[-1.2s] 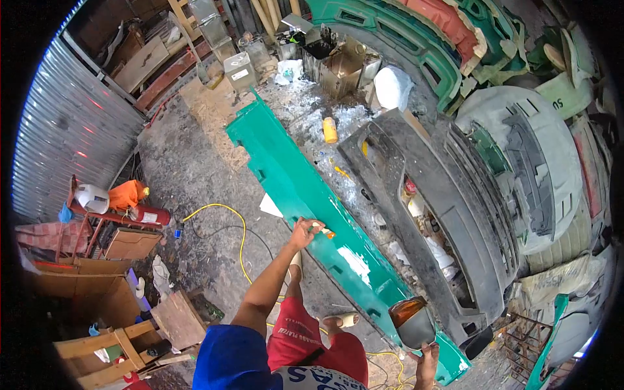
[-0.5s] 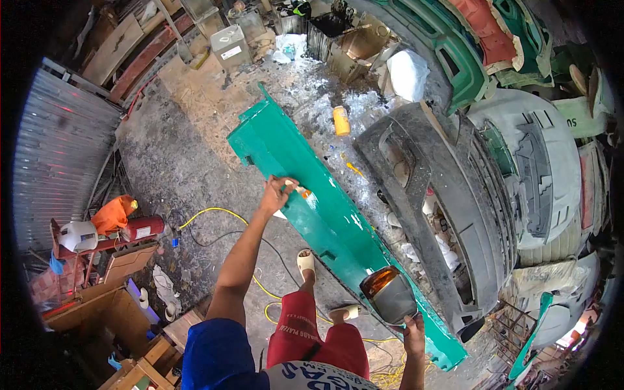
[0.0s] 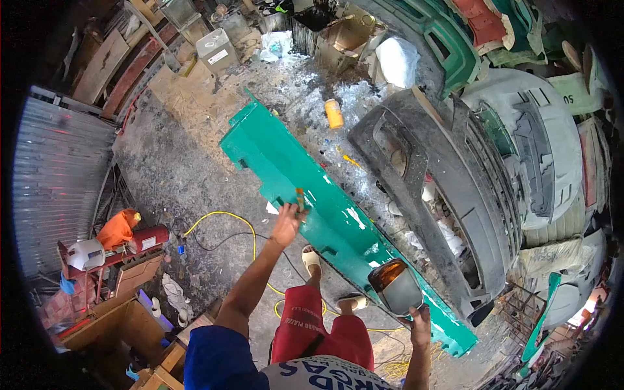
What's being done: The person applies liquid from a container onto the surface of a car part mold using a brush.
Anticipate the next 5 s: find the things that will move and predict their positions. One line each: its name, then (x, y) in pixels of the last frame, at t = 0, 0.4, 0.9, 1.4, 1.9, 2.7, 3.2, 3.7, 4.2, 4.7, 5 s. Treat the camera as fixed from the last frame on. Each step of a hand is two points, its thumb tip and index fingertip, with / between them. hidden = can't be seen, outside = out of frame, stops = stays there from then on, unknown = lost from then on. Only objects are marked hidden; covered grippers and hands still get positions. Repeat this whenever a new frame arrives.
small paintbrush: (300, 201) (274, 180) (308, 204) (347, 244) (381, 278) (347, 291) (221, 248) (207, 251) (184, 140) (223, 135) (223, 128)
cut-open metal container of amber liquid: (396, 288) (400, 296) (418, 317) (430, 334) (442, 344) (443, 336) (411, 319) (355, 277) (264, 186) (249, 154) (253, 145)
left hand: (299, 220)/(306, 211) (278, 185)/(275, 178) (312, 211)/(310, 202) (351, 252)/(349, 244) (384, 289)/(384, 281) (342, 295)/(343, 288) (217, 253)/(218, 245) (196, 257)/(203, 249) (177, 144)/(182, 138) (220, 138)/(224, 133) (211, 126)/(217, 126)
right hand: (412, 310)/(417, 299) (417, 317)/(418, 311) (430, 338)/(431, 329) (439, 354)/(438, 347) (451, 361)/(449, 354) (451, 354)/(449, 351) (425, 340)/(419, 337) (381, 299)/(381, 290) (277, 207)/(289, 207) (250, 167)/(275, 172) (255, 159)/(271, 167)

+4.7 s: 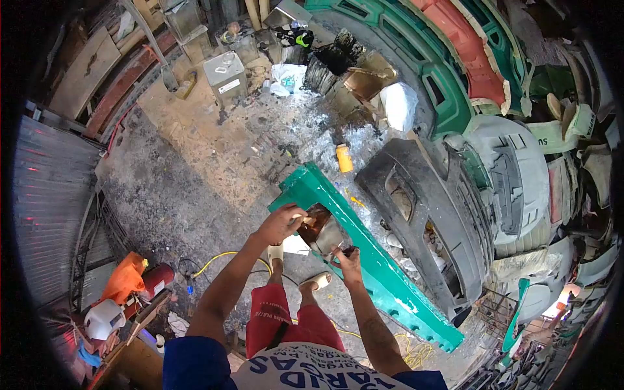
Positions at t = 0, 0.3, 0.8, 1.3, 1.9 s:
small paintbrush: (303, 218) (292, 205) (296, 175) (304, 179) (306, 178)
cut-open metal container of amber liquid: (322, 231) (325, 223) (336, 242) (348, 277) (357, 291)
left hand: (301, 221)/(304, 216) (279, 201)/(284, 200) (292, 178)/(292, 173) (293, 192)/(304, 183) (295, 190)/(307, 182)
right hand: (333, 248)/(344, 245) (337, 240)/(341, 242) (347, 262)/(352, 259) (357, 299)/(360, 293) (368, 313)/(369, 309)

